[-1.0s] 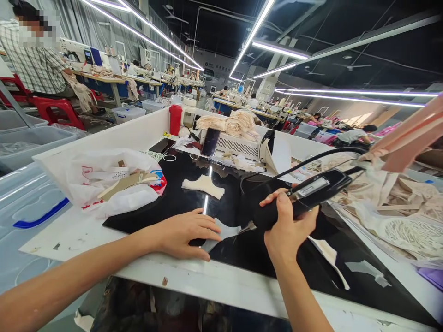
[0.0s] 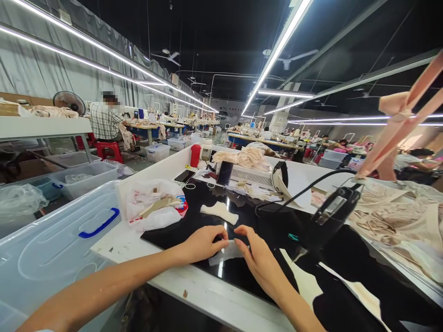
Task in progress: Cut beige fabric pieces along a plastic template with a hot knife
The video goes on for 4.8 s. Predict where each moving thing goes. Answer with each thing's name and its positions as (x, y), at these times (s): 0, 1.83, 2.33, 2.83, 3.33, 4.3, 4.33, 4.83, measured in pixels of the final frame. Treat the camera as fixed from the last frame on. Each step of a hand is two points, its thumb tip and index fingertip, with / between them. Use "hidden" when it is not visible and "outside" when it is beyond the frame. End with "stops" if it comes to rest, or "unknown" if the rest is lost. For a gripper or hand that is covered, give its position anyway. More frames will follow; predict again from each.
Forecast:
sheer translucent fabric piece: (227, 250) (225, 213) hidden hidden hidden hidden hidden hidden
sheer translucent fabric piece: hidden hidden hidden hidden (302, 279) (304, 288) (304, 288) (309, 260)
left hand: (228, 243)/(226, 244) (220, 212)/(222, 209) (274, 281)/(274, 277) (296, 299)/(288, 290) (290, 296)/(284, 296) (299, 312)/(298, 297) stops
right hand: (238, 239)/(235, 233) (238, 254)/(234, 255) unknown

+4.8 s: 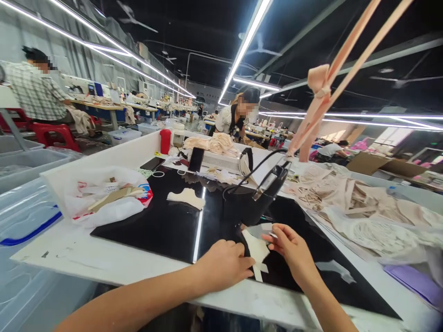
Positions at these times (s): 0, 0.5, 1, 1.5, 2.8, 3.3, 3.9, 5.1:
sheer translucent fabric piece: (260, 231) (251, 242) (239, 258) (212, 251) (202, 260) (199, 255) (201, 241) (202, 237)
left hand: (251, 274)/(248, 263) (254, 273)/(251, 261) (236, 241)/(235, 252) (210, 241)/(210, 241) (197, 248)/(194, 249) (200, 242)/(195, 247) (197, 240)/(196, 244) (192, 230)/(196, 232)

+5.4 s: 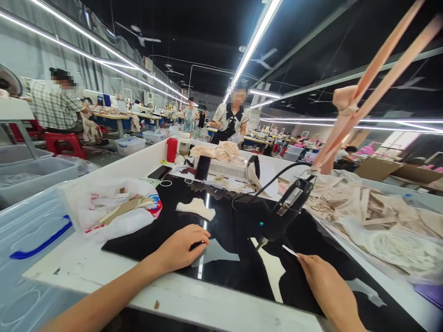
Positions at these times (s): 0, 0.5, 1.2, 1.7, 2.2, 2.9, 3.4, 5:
sheer translucent fabric piece: hidden hidden hidden (295, 254) (295, 254) (328, 262) hidden (331, 266)
left hand: (203, 246)/(209, 249) (205, 247)/(210, 250) (203, 243)/(208, 248) (203, 244)/(207, 247) (203, 244)/(206, 248) (202, 245)/(207, 250) (202, 246)/(208, 250) (303, 279)/(310, 280)

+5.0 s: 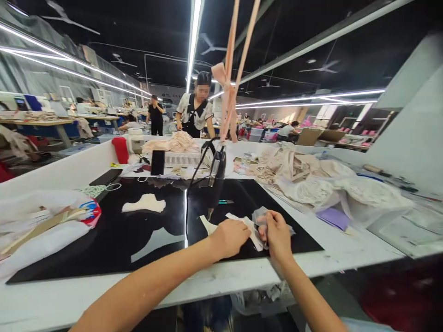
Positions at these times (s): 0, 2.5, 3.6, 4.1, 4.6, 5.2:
sheer translucent fabric piece: (262, 222) (129, 282) (128, 303) (103, 320) (127, 312) (126, 300)
left hand: (244, 240)/(250, 238) (109, 268)/(114, 278) (114, 257)/(117, 268) (96, 297)/(109, 297) (107, 301)/(112, 305) (105, 279)/(120, 287)
right hand: (265, 211)/(267, 216) (143, 283)/(159, 288) unknown

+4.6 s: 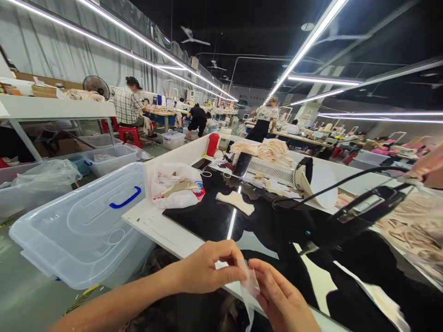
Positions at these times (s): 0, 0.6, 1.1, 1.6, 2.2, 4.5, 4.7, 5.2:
black hot knife: (355, 217) (355, 217) (355, 217) (355, 217) (355, 217) (365, 212) (347, 203) (312, 198)
sheer translucent fabric piece: (251, 243) (251, 243) (251, 243) (251, 243) (251, 247) (264, 260) stops
sheer translucent fabric piece: (249, 290) (250, 280) (258, 259) (255, 242) (252, 244) (264, 256) stops
left hand: (250, 274)/(241, 276) (245, 254)/(240, 264) (262, 251)/(250, 255) (253, 235)/(254, 235) (248, 242)/(249, 230) (264, 271)/(254, 256) (263, 271)/(255, 255) (262, 275)/(255, 255)
right hand: (264, 269)/(248, 267) (262, 267)/(256, 282) (270, 251)/(268, 249) (265, 238)/(258, 240) (260, 245)/(254, 241) (356, 220)/(365, 208) (330, 210)/(339, 206) (290, 201)/(306, 201)

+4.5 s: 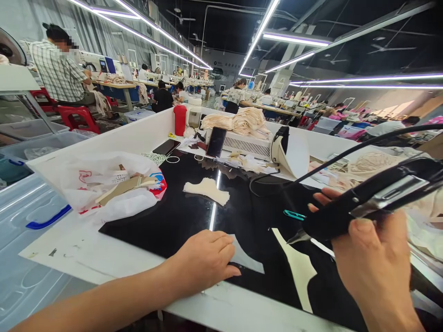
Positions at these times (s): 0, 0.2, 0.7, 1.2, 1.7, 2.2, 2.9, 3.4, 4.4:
black hot knife: (367, 201) (346, 192) (301, 192) (301, 192) (294, 192) (288, 187) (282, 189) (376, 219) (372, 228)
sheer translucent fabric piece: (240, 255) (240, 255) (241, 257) (241, 257) (242, 257) (240, 257) (241, 257) (244, 257) (232, 245)
sheer translucent fabric piece: (240, 255) (240, 255) (241, 257) (241, 257) (242, 257) (240, 256) (241, 257) (244, 257) (233, 245)
left hand: (240, 275)/(229, 257) (239, 275)/(230, 255) (238, 278)/(230, 256) (240, 279)/(230, 257) (240, 279)/(231, 255) (242, 278)/(230, 257) (241, 278)/(231, 257) (243, 276)/(240, 257) (255, 292)/(255, 270)
right hand: (349, 209)/(356, 189) (319, 200)/(326, 190) (268, 194)/(287, 189) (269, 192)/(289, 192) (264, 192)/(282, 187) (261, 189)/(275, 177) (257, 190)/(270, 182) (322, 219)/(344, 210) (317, 226)/(336, 214)

